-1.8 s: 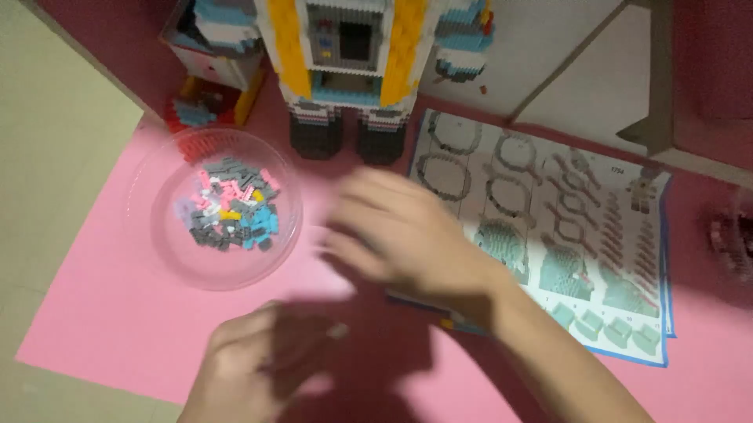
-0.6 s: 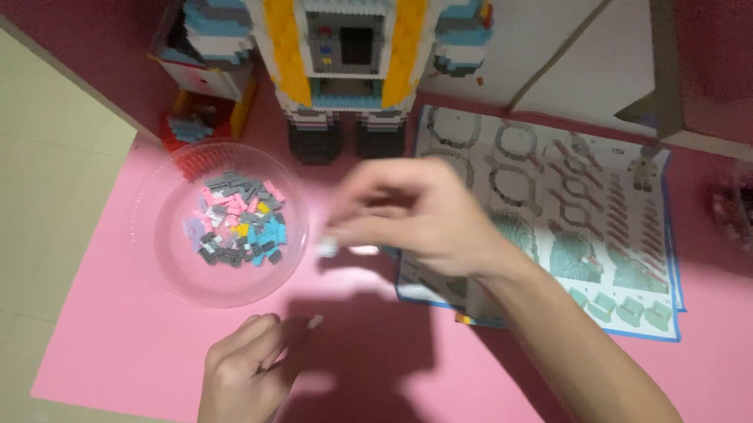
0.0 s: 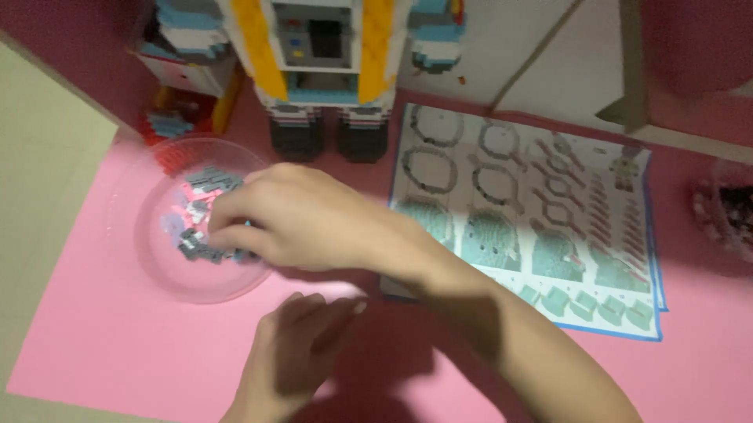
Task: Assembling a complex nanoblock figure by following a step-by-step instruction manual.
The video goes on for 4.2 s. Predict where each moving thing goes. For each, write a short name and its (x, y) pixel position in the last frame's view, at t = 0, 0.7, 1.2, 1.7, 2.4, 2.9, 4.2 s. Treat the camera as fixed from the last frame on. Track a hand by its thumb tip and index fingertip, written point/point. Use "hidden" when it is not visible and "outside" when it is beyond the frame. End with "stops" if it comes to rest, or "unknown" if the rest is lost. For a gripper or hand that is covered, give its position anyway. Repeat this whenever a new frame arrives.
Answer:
tiny white brick: (359, 308) (337, 307) (339, 307) (398, 278) (473, 241) (485, 246) (485, 246)
tiny white brick: hidden hidden hidden (205, 225) (498, 248) (496, 249) (491, 246)
left hand: (355, 321)/(361, 307) (337, 321)/(335, 300) (335, 321)/(329, 330) (358, 340)/(338, 351) (470, 239)/(465, 240) (487, 252)/(480, 240) (478, 241)/(465, 255)
right hand: (211, 240)/(227, 253) (213, 215)/(206, 202) (211, 221)/(195, 208) (218, 230)/(214, 216) (501, 252)/(506, 242) (503, 254)/(500, 243) (499, 253)/(496, 246)

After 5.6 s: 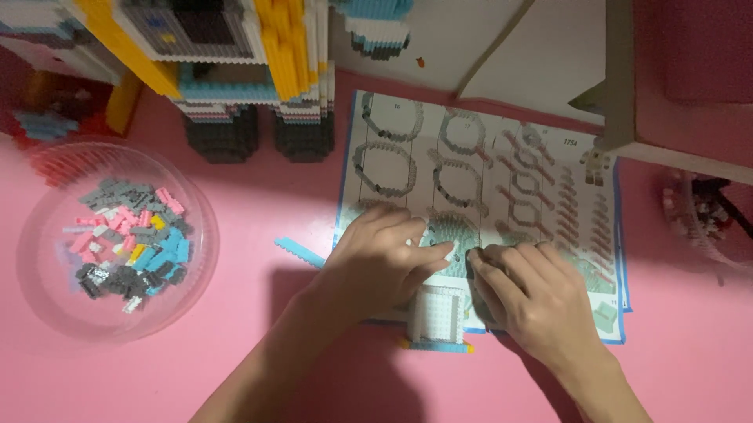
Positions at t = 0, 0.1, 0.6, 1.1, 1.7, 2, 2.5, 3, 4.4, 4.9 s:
tiny white brick: hidden hidden hidden (462, 269) (462, 246) (459, 245) (456, 244) (457, 245) (473, 239) (479, 243)
left hand: (442, 256)/(439, 253) (445, 256)/(439, 253) (450, 263)/(454, 247) (449, 268)/(448, 248) (451, 262)/(446, 249) (455, 259)/(444, 251) (451, 259)/(447, 249) (450, 268)/(453, 246) (453, 239)/(448, 250) (454, 237)/(440, 261)
right hand: (479, 267)/(480, 265) (478, 271)/(475, 263) (481, 301)/(467, 280) (471, 281)/(464, 264) (468, 249)/(466, 243) (465, 249)/(463, 244) (465, 247)/(461, 243) (462, 251)/(462, 242) (479, 246)/(477, 249) (482, 252)/(483, 251)

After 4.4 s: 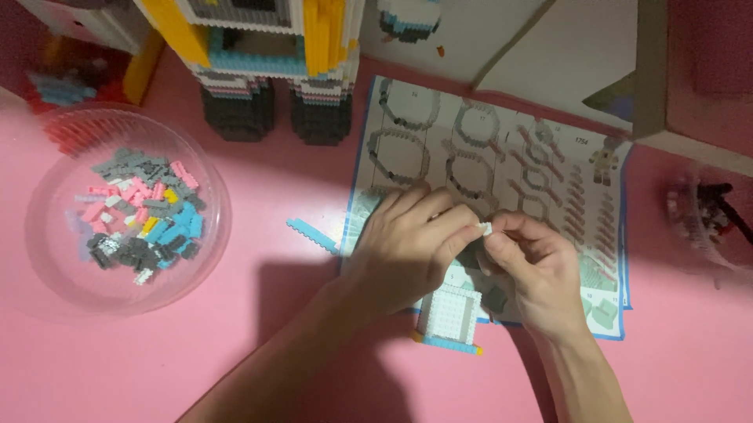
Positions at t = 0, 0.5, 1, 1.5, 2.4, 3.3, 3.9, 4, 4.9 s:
tiny white brick: (486, 228) (490, 233) (505, 242) (481, 255) (472, 247) hidden hidden hidden hidden
left hand: (469, 225)/(462, 236) (472, 222)/(455, 246) (479, 214)/(461, 238) (478, 243)/(442, 241) (431, 231)/(433, 245) (442, 231)/(414, 261) (445, 232)/(412, 259) (444, 231)/(411, 261) (446, 242)/(434, 256)
right hand: (490, 235)/(487, 240) (494, 241)/(493, 241) (506, 243)/(505, 247) (485, 261)/(496, 257) (479, 255)/(476, 240) (480, 257)/(477, 245) (480, 255)/(476, 244) (480, 253)/(476, 244) (469, 254)/(476, 250)

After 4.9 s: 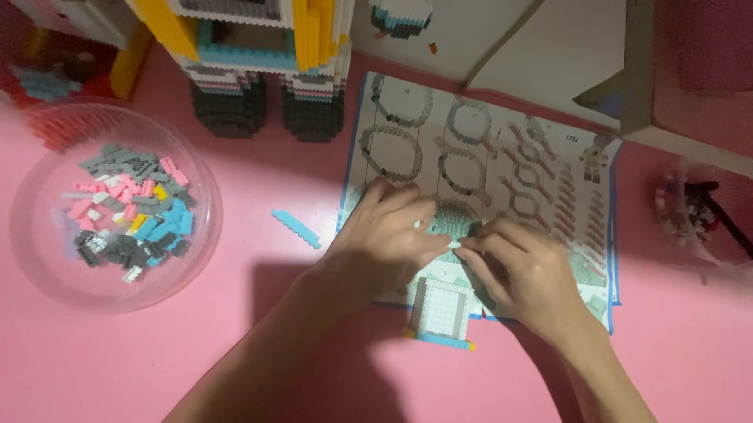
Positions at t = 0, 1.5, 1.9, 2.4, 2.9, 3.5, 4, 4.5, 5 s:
white block assembly with blue and yellow edge: (441, 314) (423, 324) (431, 300) (434, 302) (431, 296) stops
narrow white block strip: (455, 246) (488, 302) (487, 303) (478, 289) (470, 294) (459, 291) stops
left hand: (437, 239)/(426, 253) (415, 361)/(402, 307) (411, 335)/(412, 289) (461, 268)/(445, 160) (424, 343)/(404, 262) (423, 342)/(402, 265) stops
right hand: (460, 251)/(467, 247) (489, 336)/(486, 284) (480, 336)/(483, 282) (471, 315)/(485, 267) (464, 326)/(470, 273) (461, 321)/(451, 271) (455, 318)/(455, 269) stops

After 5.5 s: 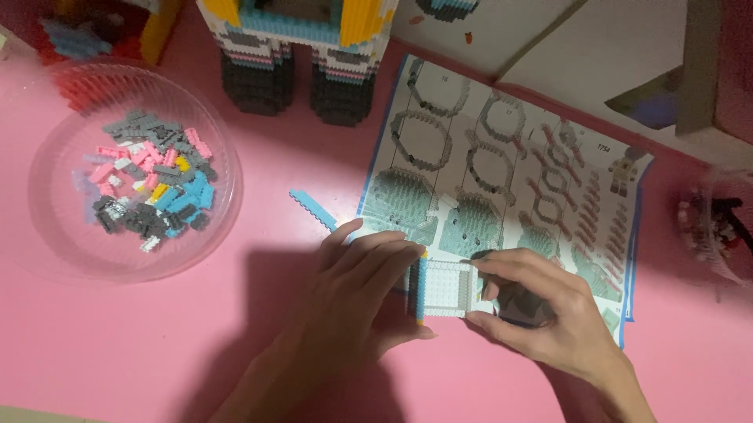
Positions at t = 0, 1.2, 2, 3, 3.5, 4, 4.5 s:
white block assembly with blue and yellow edge: (445, 289) (444, 288) (444, 288) (463, 288) (490, 262) (467, 269) (458, 269)
narrow white block strip: (473, 288) (472, 287) (472, 286) (491, 285) (528, 258) (507, 251) (512, 255)
left hand: (436, 334)/(419, 254) (435, 335)/(418, 254) (432, 335)/(417, 256) (449, 272)/(458, 268) (525, 250)/(511, 231) (497, 251)/(484, 241) (486, 246)/(480, 231)
right hand: (468, 319)/(473, 269) (468, 318)/(471, 268) (467, 319)/(471, 268) (476, 307)/(492, 260) (508, 255)/(525, 233) (514, 257)/(490, 233) (523, 251)/(523, 254)

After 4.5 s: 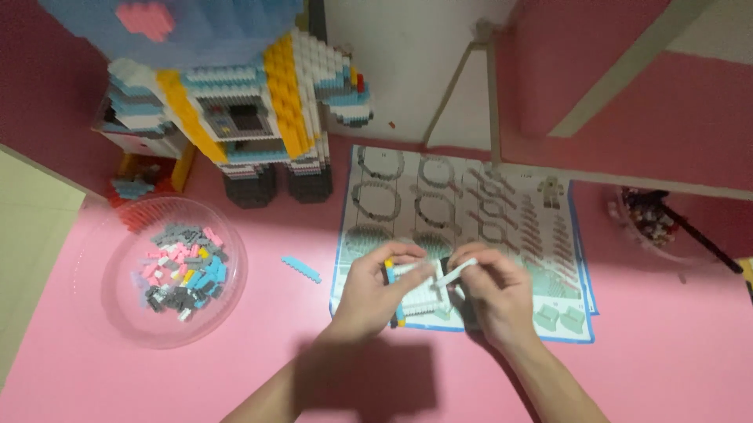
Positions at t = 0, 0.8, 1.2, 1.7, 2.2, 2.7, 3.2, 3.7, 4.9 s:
white block assembly with blue and yellow edge: (414, 291) (413, 284) (410, 282) (409, 283) (410, 286) (414, 282) (410, 274) (412, 283) (418, 282)
narrow white block strip: (455, 273) (446, 281) (442, 286) (438, 284) (436, 279) (438, 275) (436, 270) (439, 281) (439, 285)
left hand: (430, 269)/(426, 259) (427, 273)/(418, 258) (422, 267)/(417, 252) (423, 272)/(411, 249) (422, 272)/(410, 252) (421, 261)/(418, 248) (426, 269)/(420, 240) (430, 281)/(424, 244) (418, 260)/(426, 256)
right hand: (464, 268)/(463, 270) (448, 279)/(446, 269) (444, 285)/(446, 265) (442, 287)/(444, 276) (435, 277)/(435, 276) (441, 273)/(441, 258) (432, 276)/(438, 258) (433, 292)/(444, 268) (435, 311)/(448, 264)

